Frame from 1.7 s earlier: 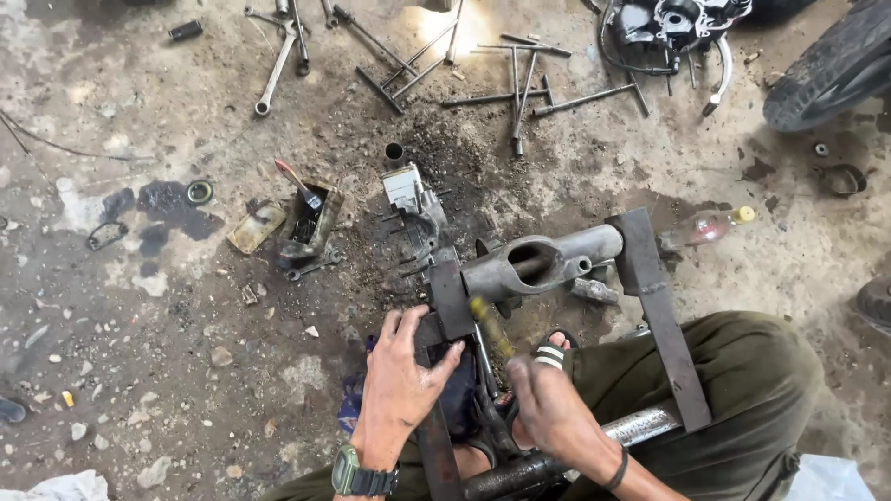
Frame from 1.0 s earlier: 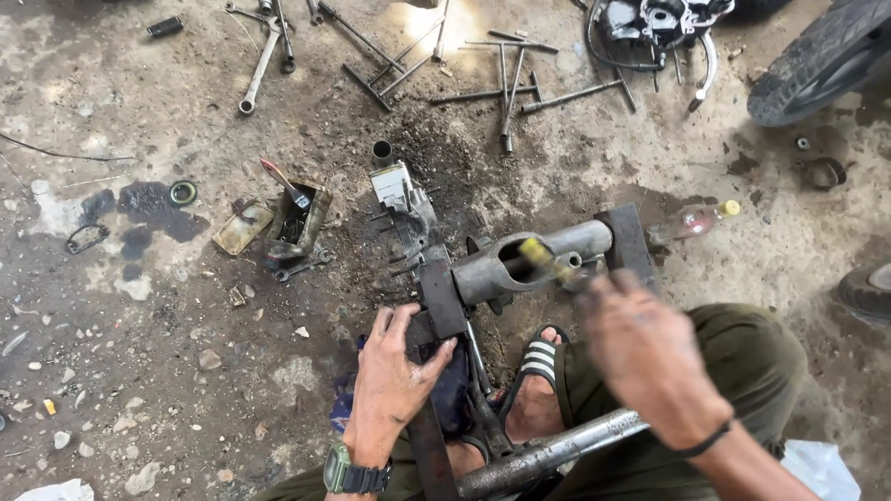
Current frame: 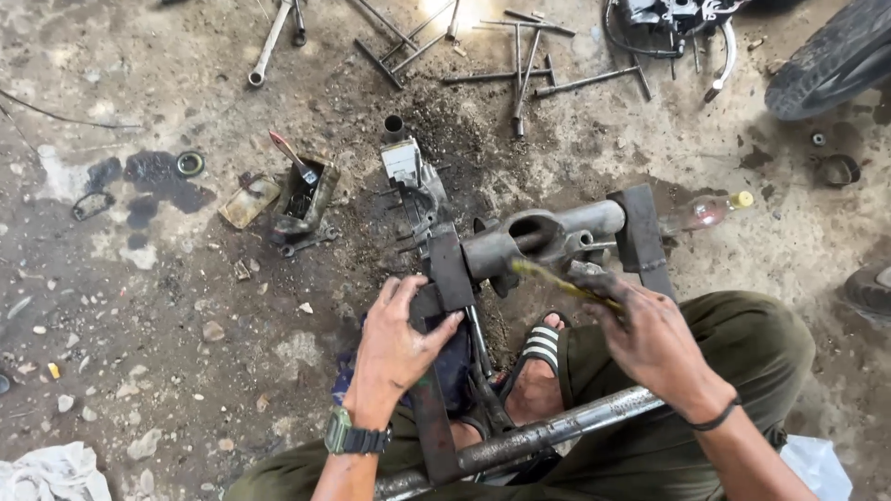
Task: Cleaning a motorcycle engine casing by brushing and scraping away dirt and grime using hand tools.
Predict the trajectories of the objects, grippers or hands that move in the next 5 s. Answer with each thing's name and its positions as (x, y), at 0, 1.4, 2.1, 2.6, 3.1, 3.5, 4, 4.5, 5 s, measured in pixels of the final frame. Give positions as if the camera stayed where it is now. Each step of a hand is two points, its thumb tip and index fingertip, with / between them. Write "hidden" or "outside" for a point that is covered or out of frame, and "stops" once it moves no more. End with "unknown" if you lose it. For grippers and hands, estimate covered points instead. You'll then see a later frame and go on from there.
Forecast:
yellow-handled wire brush: (557, 281) (471, 293) (453, 326) (466, 322) (479, 318) (465, 303) (449, 284) (433, 266) (450, 269)
grey engine casing with steel mounting frame: (536, 271) (465, 305) (445, 316) (438, 314) (445, 309) (427, 282) (413, 270) (425, 258) (429, 251)
left hand: (457, 321)/(426, 283) (419, 331)/(372, 301) (417, 329)/(365, 296) (412, 331)/(362, 292) (408, 326)/(365, 290) (338, 300)/(308, 276) (346, 301)/(300, 266) (346, 302)/(299, 268) (349, 303)/(309, 267)
right hand: (587, 308)/(584, 300) (482, 313)/(494, 309) (488, 341)/(479, 328) (483, 309)/(499, 320) (529, 314)/(527, 311) (664, 260)/(655, 242) (501, 251)/(495, 254) (462, 273)/(457, 272) (480, 263)/(452, 260)

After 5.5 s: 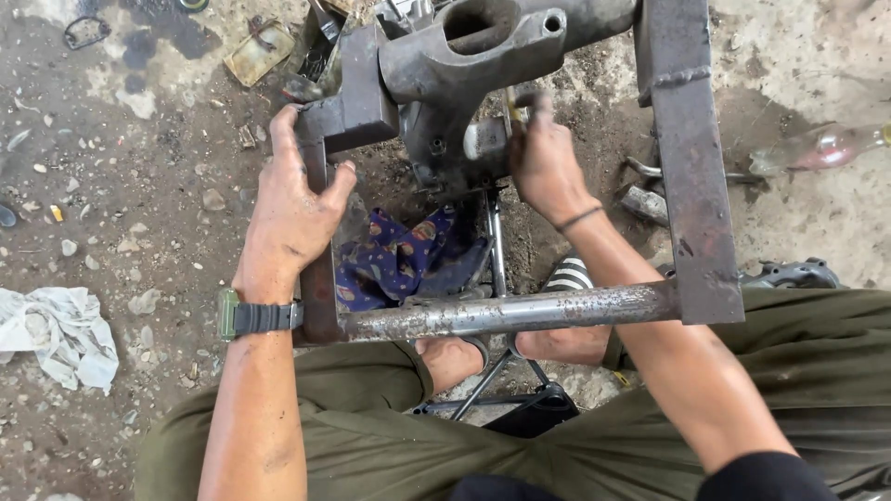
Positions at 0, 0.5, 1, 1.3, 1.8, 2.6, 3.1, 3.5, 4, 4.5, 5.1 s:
yellow-handled wire brush: (514, 111) (493, 153) (500, 167) (495, 193) (456, 235) (495, 209) (518, 179) (563, 170) (561, 167) (556, 153) (557, 130)
grey engine casing with steel mounting frame: (466, 104) (452, 102) (448, 113) (460, 106) (463, 100) (475, 111) stops
left hand: (346, 169)/(303, 111) (347, 170)/(310, 113) (356, 170)/(312, 113) (359, 172)/(311, 110) (358, 171)/(320, 114) stops
right hand: (514, 141)/(519, 116) (511, 174)/(513, 166) (513, 198)/(519, 187) (495, 224)/(493, 229) (492, 246)/(500, 252) (517, 237)/(519, 222) (514, 214)/(507, 223) (547, 204)/(537, 217) (576, 191)/(576, 214) (575, 159)/(578, 166) (563, 156)/(561, 159)

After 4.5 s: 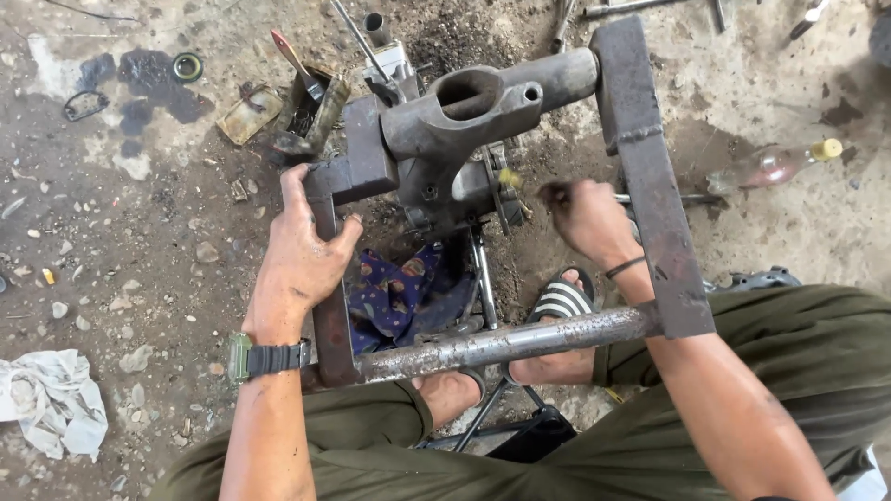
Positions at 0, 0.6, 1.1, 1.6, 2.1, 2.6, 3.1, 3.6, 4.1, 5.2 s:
yellow-handled wire brush: (526, 185) (524, 165) (484, 172) (456, 192) (453, 192) (468, 210) (495, 187) (524, 162) (517, 170) (429, 306)
grey engine casing with steel mounting frame: (451, 157) (452, 155) (453, 152) (454, 152) (439, 153) (471, 158) (438, 160) (437, 154) (437, 160) (433, 166)
left hand: (351, 220)/(315, 174) (349, 217)/(312, 172) (354, 215)/(316, 170) (360, 219)/(321, 172) (341, 212)/(306, 172) (366, 220)/(337, 159) (339, 217)/(314, 161) (337, 216)/(320, 161) (336, 219)/(317, 164) (337, 216)/(312, 166)
right hand: (543, 189)/(547, 195) (532, 187)/(530, 190) (493, 206)/(498, 204) (474, 210)/(468, 216) (486, 201)/(484, 196) (483, 236)/(496, 208) (536, 130)/(537, 125) (524, 168)/(523, 158) (534, 163)/(534, 160) (444, 309)/(444, 306)

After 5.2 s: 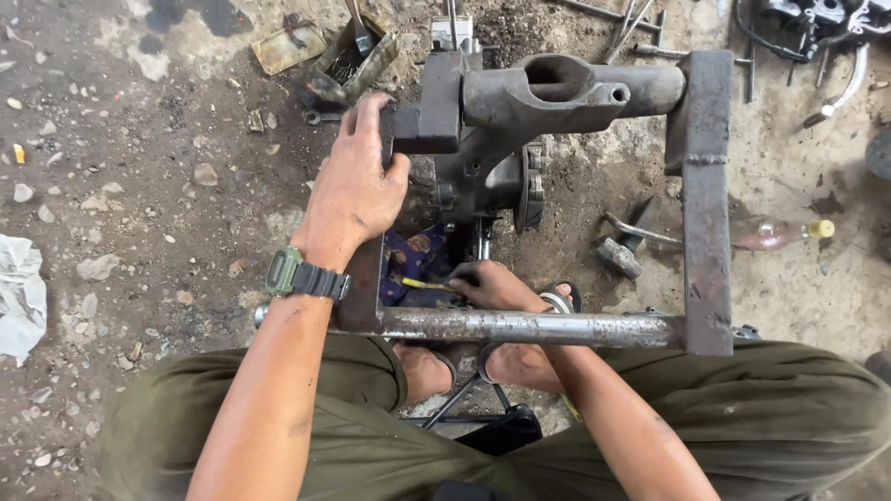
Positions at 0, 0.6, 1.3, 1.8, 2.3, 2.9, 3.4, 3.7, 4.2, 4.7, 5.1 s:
yellow-handled wire brush: (429, 285) (443, 281) (443, 281) (443, 281) (443, 263) (514, 223) (520, 216) (496, 226) (484, 210) (481, 245) (430, 277)
grey engine casing with steel mounting frame: (508, 136) (501, 137) (430, 89) (503, 130) (510, 146) stops
left hand: (400, 159)/(388, 102) (403, 160)/(395, 104) (330, 117)/(322, 124) (431, 161)/(403, 101) (410, 139)/(387, 109) (408, 144)/(390, 120) (410, 140)/(391, 118) (411, 138)/(389, 116) (413, 139)/(391, 117) (407, 143)/(389, 115) (388, 128)/(361, 136)
right hand: (451, 289)/(449, 287) (553, 339)/(532, 311) (662, 399)/(662, 399) (492, 272)/(490, 255) (469, 275)/(474, 273) (530, 267)/(525, 275) (552, 249)/(546, 267) (530, 243)/(531, 275) (508, 250)/(506, 259) (513, 271)/(514, 284) (547, 279)/(547, 268)

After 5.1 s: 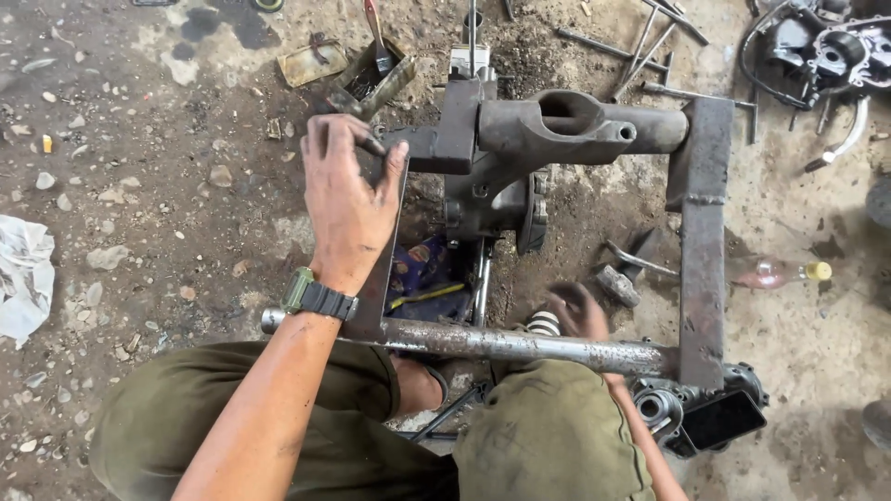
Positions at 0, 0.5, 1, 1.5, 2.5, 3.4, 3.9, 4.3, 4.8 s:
yellow-handled wire brush: hidden hidden (582, 435) (628, 422) (571, 184) (566, 177) (565, 188) (544, 205) (533, 188)
left hand: (400, 140)/(373, 145) (305, 145)/(278, 143) unknown
right hand: (545, 299)/(546, 289) (603, 492)/(614, 484) (571, 453)/(581, 445) (583, 441)/(590, 433) (544, 206)/(531, 203) (532, 199)/(520, 196) (525, 203)/(514, 201) (527, 200)/(510, 207) (507, 212)/(504, 209)

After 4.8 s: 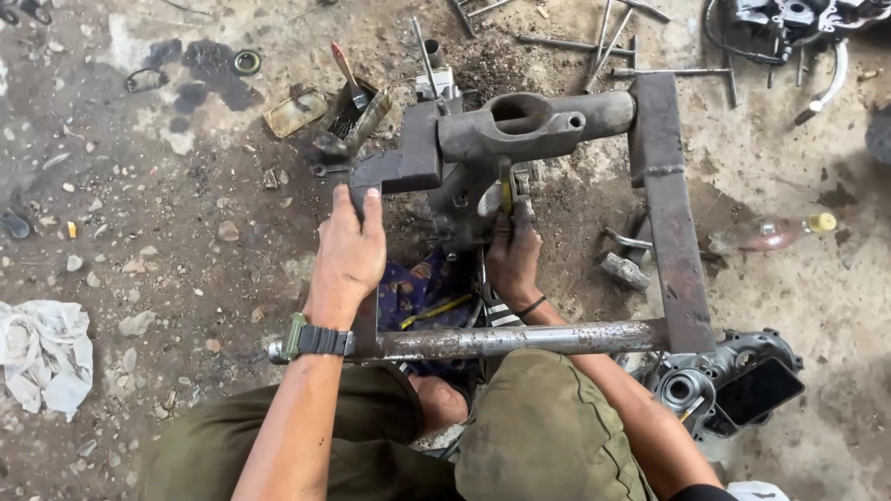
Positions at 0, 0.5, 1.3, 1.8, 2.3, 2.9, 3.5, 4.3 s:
yellow-handled wire brush: (505, 191) (521, 214) (509, 175) (505, 179) (534, 176) (487, 151) (496, 177) (494, 156)
left hand: (363, 193)/(360, 200) (364, 192)/(360, 199) (368, 196)/(358, 197) (367, 196)/(359, 197) (368, 196)/(351, 193) (370, 200)/(354, 196) (371, 199)/(353, 198) (393, 207)/(355, 176)
right hand: (488, 217)/(485, 215) (510, 221)/(507, 215) (511, 205)/(504, 202) (510, 213)/(505, 205) (546, 206)/(538, 196) (500, 189)/(490, 176) (505, 211)/(492, 202) (506, 202)/(505, 182)

